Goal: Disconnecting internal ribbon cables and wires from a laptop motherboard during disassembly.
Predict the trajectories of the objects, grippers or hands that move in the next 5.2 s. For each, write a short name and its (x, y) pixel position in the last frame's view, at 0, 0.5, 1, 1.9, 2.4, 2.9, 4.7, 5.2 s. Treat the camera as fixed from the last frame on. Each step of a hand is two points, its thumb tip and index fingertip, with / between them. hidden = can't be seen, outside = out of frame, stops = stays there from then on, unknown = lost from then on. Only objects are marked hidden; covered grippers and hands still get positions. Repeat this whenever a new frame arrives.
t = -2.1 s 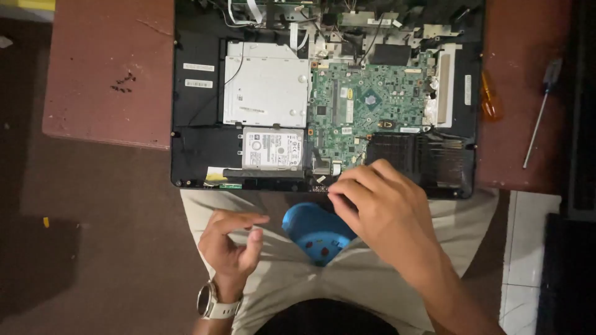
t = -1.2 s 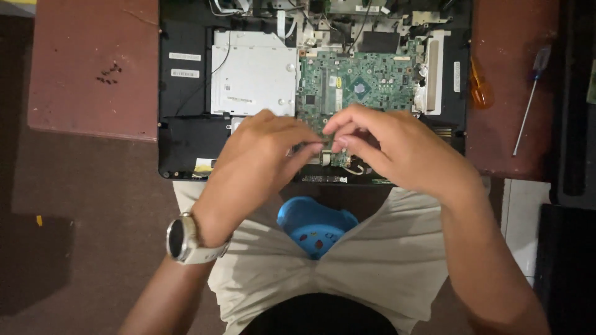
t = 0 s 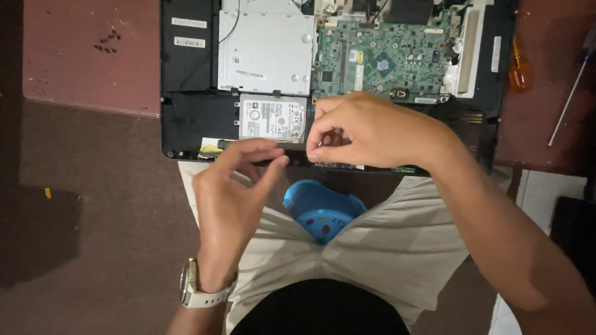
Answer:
left hand: (284, 159)/(275, 144) (274, 155)/(266, 149) (285, 161)/(279, 155) (310, 154)/(310, 140) (296, 189)/(284, 196) (417, 271)/(394, 229) unknown
right hand: (313, 156)/(315, 162) (312, 156)/(317, 154) (313, 160)/(300, 131) (417, 218)/(414, 209) (432, 243)/(431, 233) (433, 264)/(425, 255) unknown

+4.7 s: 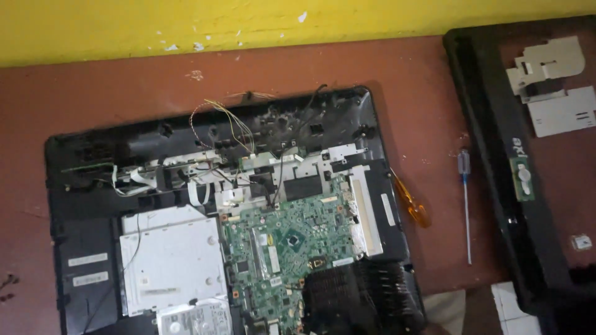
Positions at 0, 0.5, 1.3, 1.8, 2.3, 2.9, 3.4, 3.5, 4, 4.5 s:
open black laptop chassis with motherboard: (233, 237) (233, 237) (233, 237) (242, 241) (243, 230) (252, 233) (277, 207) (269, 208) (248, 195) (246, 201)
grey display cable: hidden hidden hidden hidden (492, 300) (492, 300) (492, 300) (492, 300) (492, 300) (463, 266)

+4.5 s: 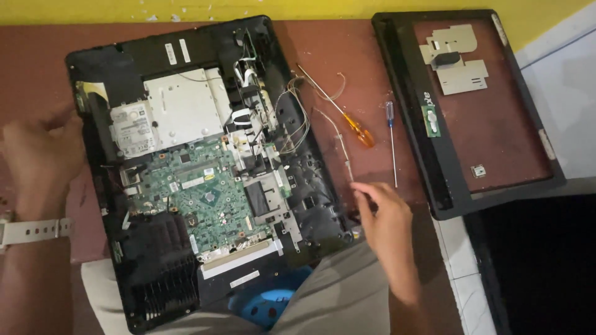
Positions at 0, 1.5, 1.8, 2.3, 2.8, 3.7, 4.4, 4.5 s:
open black laptop chassis with motherboard: (205, 167) (215, 150) (215, 155) (216, 152) (218, 148) (212, 145) (203, 145) (200, 144)
black cable with white plug: hidden (248, 167) (248, 167) (267, 182) (285, 171) (317, 172) (258, 188) (258, 190)
left hand: (75, 116)/(71, 108) (162, 308)/(131, 297) (170, 305)/(121, 309) (163, 306)/(129, 303) (157, 303)/(131, 307) (154, 309)/(132, 306) (139, 332)/(134, 331) (140, 327)/(136, 324)
right hand: (359, 194)/(353, 185) (303, 191)/(301, 184) (284, 186)/(283, 174) (280, 185)/(277, 182) (300, 173)/(297, 167) (328, 163)/(331, 162) (269, 184)/(264, 182) (270, 188)/(263, 184)

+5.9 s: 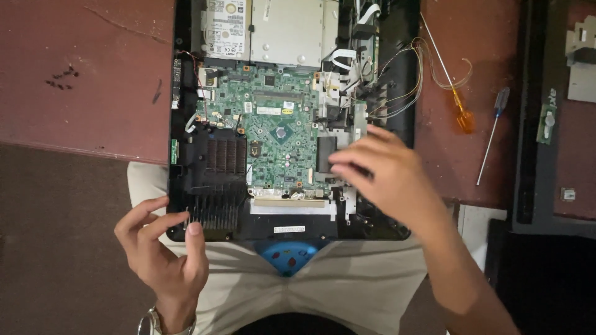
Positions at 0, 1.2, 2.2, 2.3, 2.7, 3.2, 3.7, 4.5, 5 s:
black cable with white plug: (332, 162) (344, 146) (321, 179) (321, 179) (320, 180) (319, 180) (321, 181) (319, 178) (318, 177)
left hand: (191, 220)/(184, 215) (185, 221)/(176, 215) (175, 194)/(166, 179) (175, 192)/(165, 177) (178, 192)/(165, 175) (180, 194)/(172, 176) (174, 193)/(165, 176) (180, 190)/(168, 174) (177, 188)/(162, 176)
right hand: (335, 171)/(329, 163) (348, 155)/(342, 133) (325, 182)/(325, 180) (324, 182)/(325, 181) (322, 183)/(326, 183) (321, 182)/(326, 185) (323, 186)/(321, 179) (321, 184)/(318, 180) (319, 183)/(318, 175)

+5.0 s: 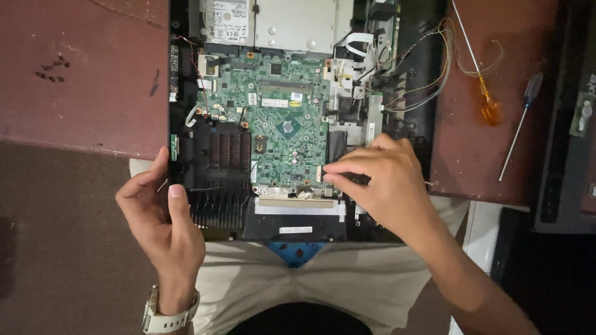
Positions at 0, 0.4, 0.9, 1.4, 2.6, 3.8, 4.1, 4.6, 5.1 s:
open black laptop chassis with motherboard: (300, 70) (299, 72) (297, 72) (300, 83) stops
black cable with white plug: (325, 173) (328, 179) (324, 178) (387, 186) (377, 168) (352, 170) (352, 169) stops
left hand: (172, 187)/(156, 173) (173, 191)/(158, 180) (169, 184)/(153, 172) (166, 247)/(143, 239) (390, 182)/(385, 161) (368, 171)/(363, 175) (367, 171)/(363, 175) (368, 170)/(365, 174) (370, 165)/(373, 164)
right hand: (326, 180)/(325, 170) (326, 181)/(326, 172) (327, 178)/(325, 174) (439, 209)/(441, 192) (385, 169)/(398, 181) (435, 181)/(449, 165) (432, 178)/(451, 159) (431, 176)/(450, 159) (413, 159)/(422, 153)

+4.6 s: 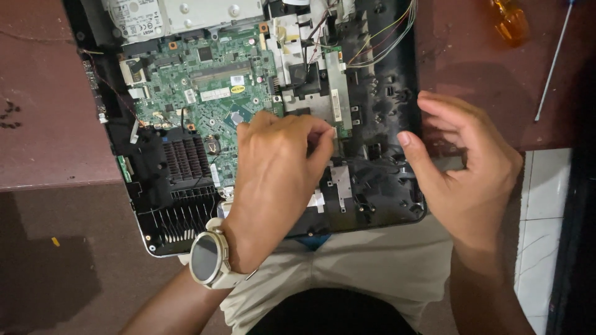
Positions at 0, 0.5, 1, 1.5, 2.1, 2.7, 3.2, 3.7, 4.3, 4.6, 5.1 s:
open black laptop chassis with motherboard: (240, 52) (240, 52) (240, 52) (240, 52) (240, 52) (230, 64) (211, 45) (204, 68) (192, 100) (255, 92) (252, 92)
black cable with white plug: (334, 133) (336, 130) (337, 130) (315, 127) (315, 127) (315, 127) hidden hidden hidden hidden hidden
left hand: (328, 137)/(326, 142) (325, 131)/(330, 129) (331, 131)/(313, 116) (329, 130)/(310, 107) (205, 265)/(212, 267) (183, 254)/(193, 256) (147, 211)/(118, 208) (132, 212)/(91, 210) (70, 207)/(44, 184) (78, 135)/(60, 108) (26, 175)/outside
right hand: (405, 130)/(424, 102) (372, 114)/(379, 104) (403, 100)/(419, 61) (468, 91)/(461, 66) (443, 194)/(434, 165) (396, 174)/(400, 161) (340, 201)/(347, 188) outside (469, 60)/(461, 48) (494, 164)/(492, 155) (373, 142)/(377, 132)

